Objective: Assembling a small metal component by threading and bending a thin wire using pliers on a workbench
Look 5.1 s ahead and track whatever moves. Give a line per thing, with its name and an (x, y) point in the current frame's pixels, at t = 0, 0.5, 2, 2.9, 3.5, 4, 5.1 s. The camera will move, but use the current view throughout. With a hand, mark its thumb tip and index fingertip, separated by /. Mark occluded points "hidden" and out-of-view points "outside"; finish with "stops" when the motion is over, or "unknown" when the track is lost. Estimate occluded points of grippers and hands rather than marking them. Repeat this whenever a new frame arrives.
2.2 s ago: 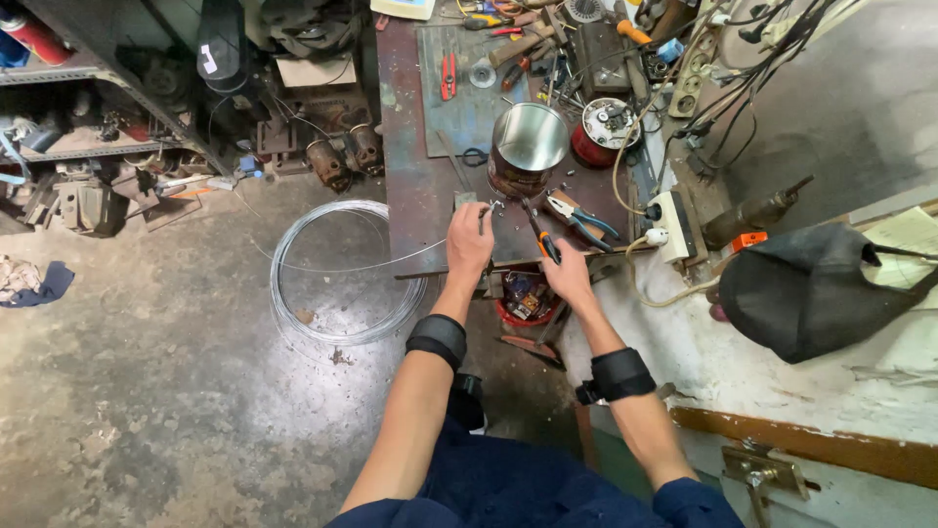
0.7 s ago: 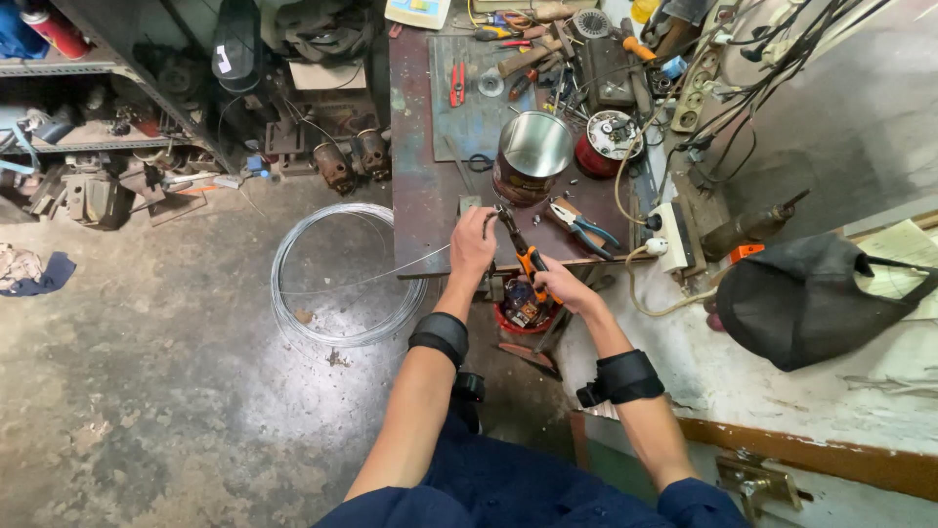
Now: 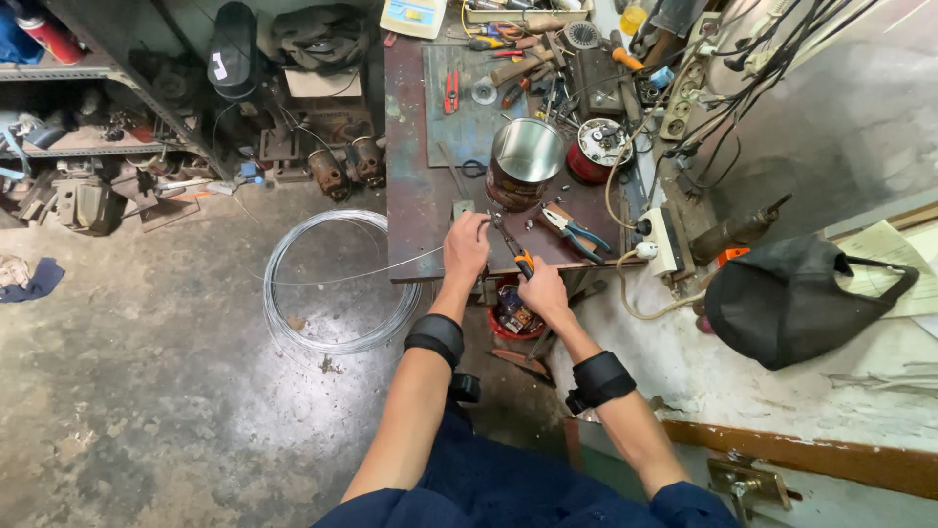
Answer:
long coiled silver wire: (435, 251) (435, 257) (435, 264) (427, 257) (423, 276) (428, 272) (431, 268)
metal crank handle of winding jig: hidden hidden hidden (496, 279) (483, 273) (483, 260) (479, 240)
left hand: (485, 223)/(486, 217) (483, 221)/(482, 217) (483, 225)/(482, 217) (441, 243)/(440, 236) (440, 265)/(438, 261) (445, 267)/(445, 260) (448, 270)/(450, 258)
right hand: (520, 276)/(533, 266) (517, 272)/(545, 262) (506, 297)/(527, 240) (515, 267)/(536, 230) (488, 268)/(492, 271) (493, 265)/(492, 261) (491, 235)/(478, 221)

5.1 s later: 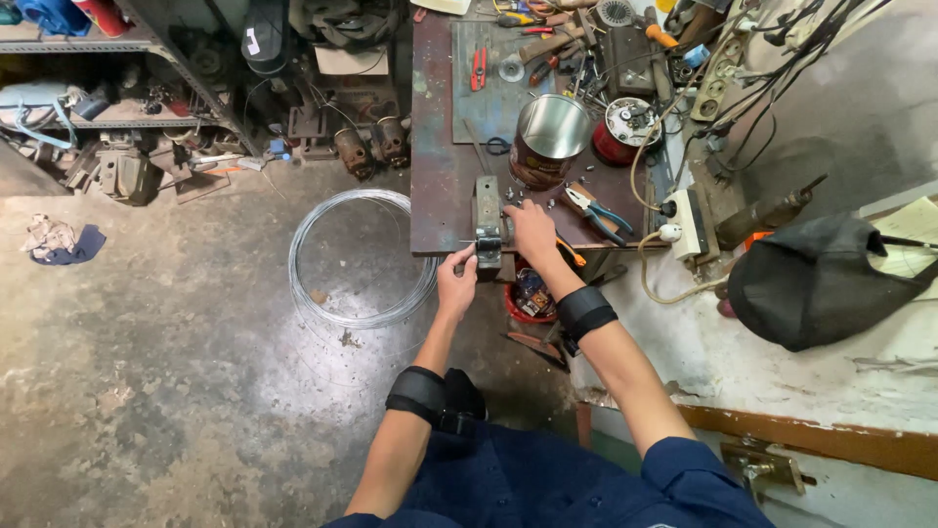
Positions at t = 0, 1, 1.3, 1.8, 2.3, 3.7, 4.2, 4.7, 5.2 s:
metal crank handle of winding jig: (507, 229) (506, 231) (505, 233) (507, 255) (510, 266) (514, 269) (517, 240) (513, 239) (518, 271)
right hand: (519, 224)/(506, 209) (516, 229)/(504, 215) (518, 232)/(503, 218) (516, 268)/(506, 257) (520, 286)/(515, 280) (520, 282)/(522, 280) (532, 231)/(532, 225) (517, 231)/(517, 227) (525, 293)/(525, 284)

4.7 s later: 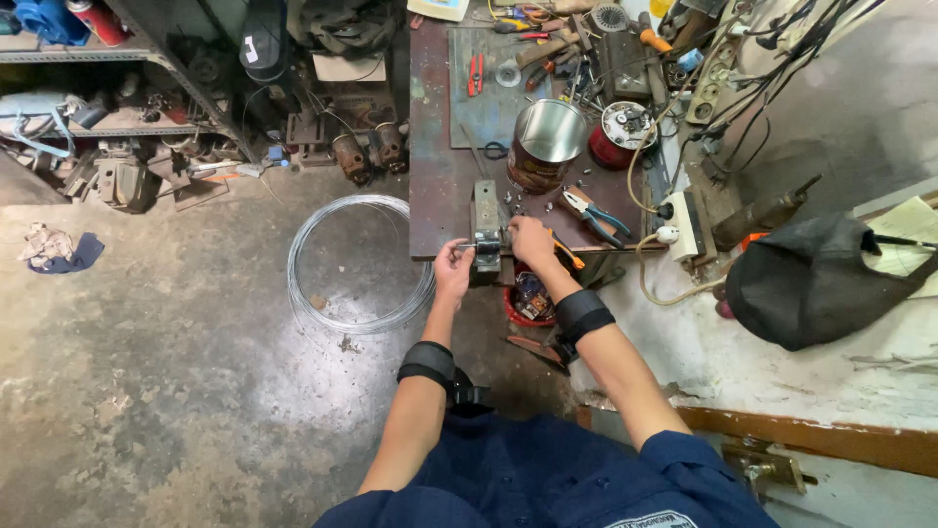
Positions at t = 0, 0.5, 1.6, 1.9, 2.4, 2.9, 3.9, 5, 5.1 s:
metal crank handle of winding jig: (507, 238) (512, 268) (505, 223) (505, 235) (508, 257) (507, 273) (504, 266) (515, 246) (515, 253)
left hand: (473, 248)/(468, 239) (477, 245)/(472, 236) (471, 242)/(462, 233) (470, 242)/(462, 234) (473, 246)/(462, 236) (472, 249)/(462, 238) (467, 256)/(468, 251) (472, 258)/(474, 255) (473, 259)/(475, 256)
right hand: (510, 229)/(510, 225) (518, 288)/(519, 280) (509, 202)/(510, 198) (508, 223)/(506, 219) (511, 267)/(509, 257) (504, 292)/(511, 270) (502, 292)/(510, 272) (533, 236)/(534, 229) (536, 252)/(537, 245)

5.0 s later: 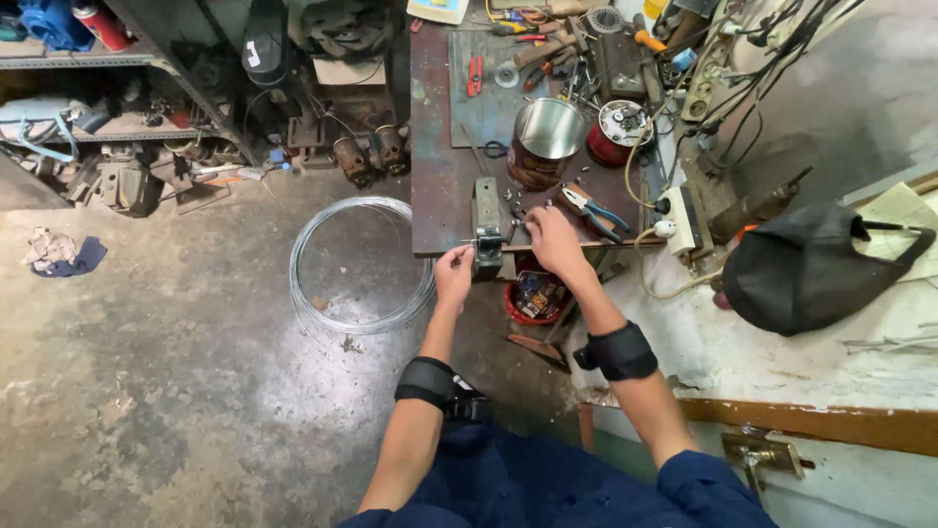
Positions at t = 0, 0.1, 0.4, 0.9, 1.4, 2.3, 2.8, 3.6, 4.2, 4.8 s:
orange and black handled cutting pliers: (543, 228) (543, 228) (543, 228) (543, 228) (543, 228) (543, 228) (543, 228) (550, 208) (547, 212) (538, 213)
long coiled silver wire: (454, 255) (454, 256) (455, 255) (456, 254) (455, 254) (430, 241) (460, 237) (462, 238) (455, 224) (456, 226)
metal crank handle of winding jig: (511, 235) (512, 242) (508, 263) (509, 225) (510, 263) (523, 261) (519, 254) hidden hidden hidden
left hand: (469, 248)/(471, 246) (470, 250)/(473, 247) (471, 249)/(472, 247) (470, 251)/(469, 249) (469, 249)/(468, 248) (438, 233)/(437, 231) (516, 199)/(515, 195) (509, 192)/(508, 187) (504, 192)/(502, 186) (501, 194)/(500, 186)
right hand: (529, 225)/(530, 218) (533, 240)/(533, 233) (519, 274)/(519, 269) (521, 206)/(524, 198) (522, 279)/(525, 274) (539, 266)/(542, 262) (521, 259)/(529, 246) (546, 254)/(558, 239) (548, 243)/(555, 249) (547, 257)/(537, 241)

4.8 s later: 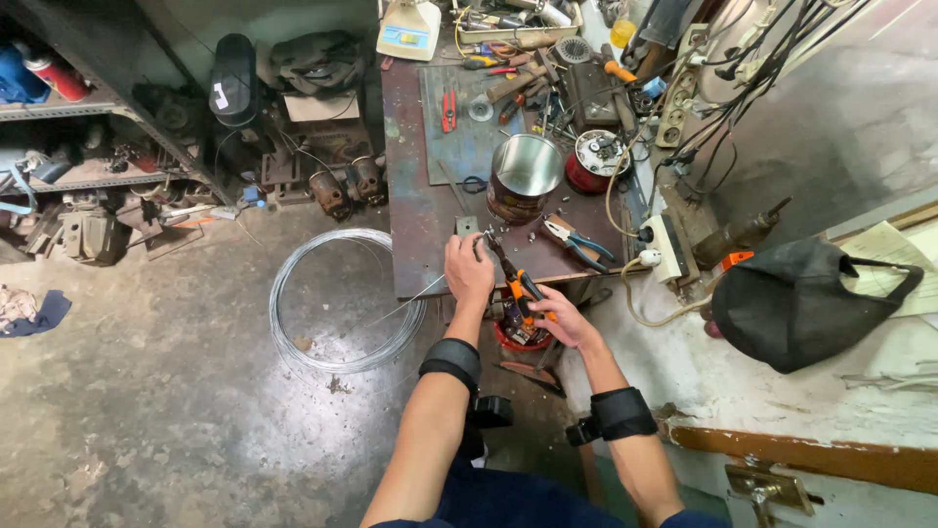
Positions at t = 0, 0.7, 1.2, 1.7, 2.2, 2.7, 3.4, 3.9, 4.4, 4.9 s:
orange and black handled cutting pliers: (516, 283) (519, 280) (524, 281) (529, 276) (535, 277) (528, 270) (533, 270) (531, 272) (528, 272) (524, 267)
right hand: (531, 304)/(520, 287) (531, 303)/(523, 289) (516, 303)/(528, 301) (541, 297)/(549, 283) (534, 299)/(562, 283) (531, 291)/(550, 264) (498, 270)/(512, 241) (495, 272)/(515, 238) (503, 270)/(516, 237) (508, 299)/(532, 258)

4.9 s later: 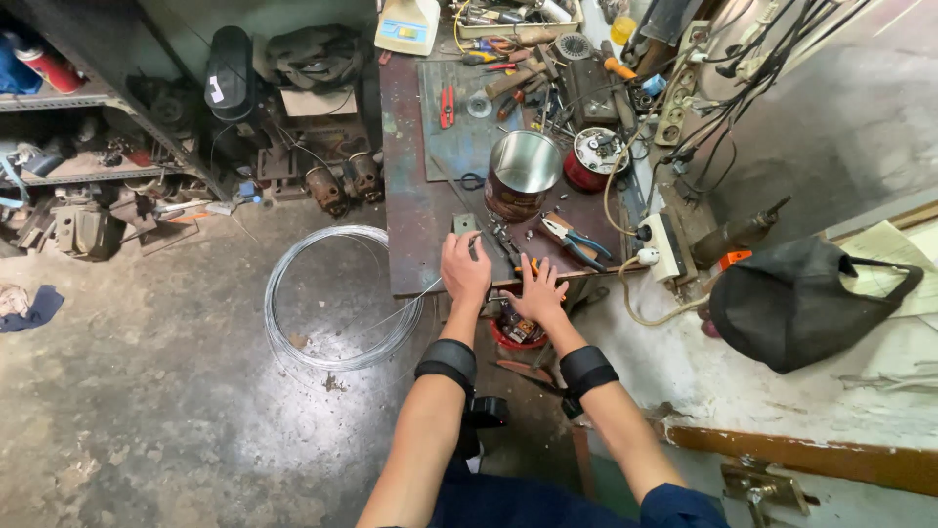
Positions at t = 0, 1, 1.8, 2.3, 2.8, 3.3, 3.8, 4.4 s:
long coiled silver wire: (434, 283) (435, 289) (402, 290) (422, 297) (433, 298) stops
metal crank handle of winding jig: hidden hidden (495, 301) (490, 300) (486, 290) (484, 274) stops
left hand: (479, 240)/(477, 235) (481, 247)/(478, 241) (408, 288)/(409, 269) (433, 292)/(432, 279) (449, 297)/(447, 285) stops
right hand: (501, 293)/(526, 253) (507, 310)/(523, 252) (507, 312)/(522, 254) (497, 307)/(502, 269) (495, 287)/(491, 286) (490, 271)/(480, 262) (487, 254)/(480, 246) (485, 258)/(480, 251)

